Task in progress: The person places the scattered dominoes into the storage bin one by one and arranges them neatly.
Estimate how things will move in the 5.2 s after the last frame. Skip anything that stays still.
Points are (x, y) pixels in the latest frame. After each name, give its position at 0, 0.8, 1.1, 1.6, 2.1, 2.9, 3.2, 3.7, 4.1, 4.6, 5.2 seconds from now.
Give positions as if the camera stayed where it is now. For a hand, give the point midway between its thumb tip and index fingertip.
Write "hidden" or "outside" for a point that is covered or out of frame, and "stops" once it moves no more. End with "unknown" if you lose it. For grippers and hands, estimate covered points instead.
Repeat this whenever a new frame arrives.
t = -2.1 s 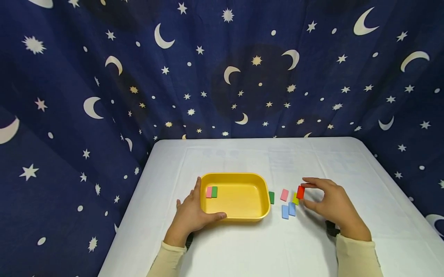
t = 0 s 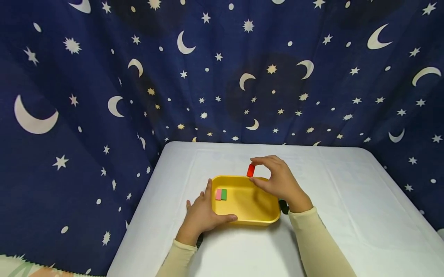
red domino: (250, 170) (229, 170) (226, 170) (221, 173) (217, 187) (229, 194) stops
right hand: (258, 171) (235, 169) (232, 170) (227, 173) (222, 186) (235, 193) (235, 193) (234, 193) (234, 192) (233, 193) (231, 193)

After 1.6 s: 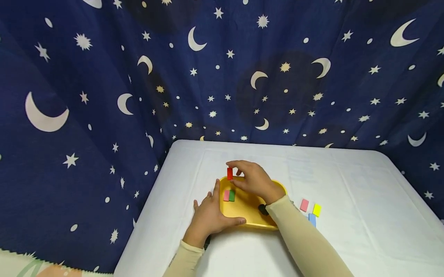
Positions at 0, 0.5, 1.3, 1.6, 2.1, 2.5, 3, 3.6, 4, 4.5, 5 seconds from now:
red domino: (230, 174) (225, 188) (237, 196) stops
right hand: (236, 174) (231, 187) (243, 195) (243, 194) (243, 194) (243, 194) (242, 195) (239, 195) (247, 190) (260, 189) (285, 191)

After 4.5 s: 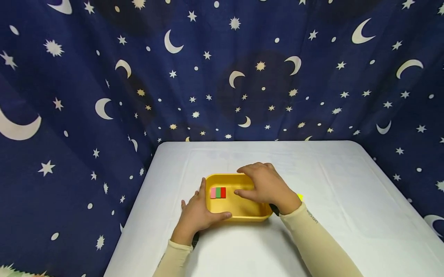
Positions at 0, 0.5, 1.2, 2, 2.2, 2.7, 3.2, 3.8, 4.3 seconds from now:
right hand: (244, 183) (267, 183) (293, 177) (292, 183) (289, 189) (287, 198) (289, 199) stops

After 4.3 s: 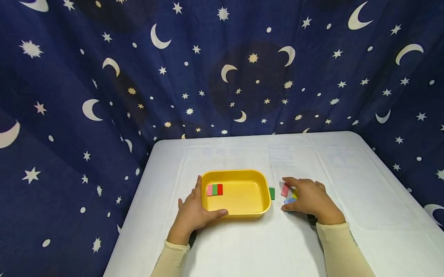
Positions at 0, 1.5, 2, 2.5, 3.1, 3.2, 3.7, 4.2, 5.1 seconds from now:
light blue domino: (287, 202) (285, 199) (285, 198) (285, 199) (285, 199) (285, 199) (284, 196) (283, 195) (277, 180)
right hand: (289, 195) (291, 192) (289, 196) (293, 197) (292, 197) (292, 196) (290, 194) (289, 193) (283, 179)

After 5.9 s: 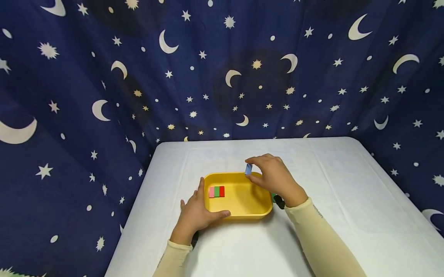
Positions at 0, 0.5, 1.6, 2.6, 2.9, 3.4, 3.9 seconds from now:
light blue domino: (248, 169) (229, 165) (219, 166) (215, 188) (222, 190) (225, 189) (227, 189)
right hand: (254, 170) (234, 166) (223, 166) (219, 188) (227, 191) (231, 188) (233, 188)

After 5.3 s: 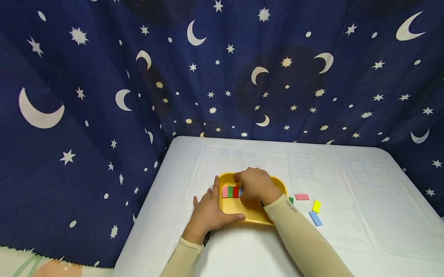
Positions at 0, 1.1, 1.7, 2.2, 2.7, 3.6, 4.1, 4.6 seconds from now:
right hand: (246, 190) (243, 192) (250, 189) (269, 187) (297, 191) (317, 187) (325, 189) (327, 206)

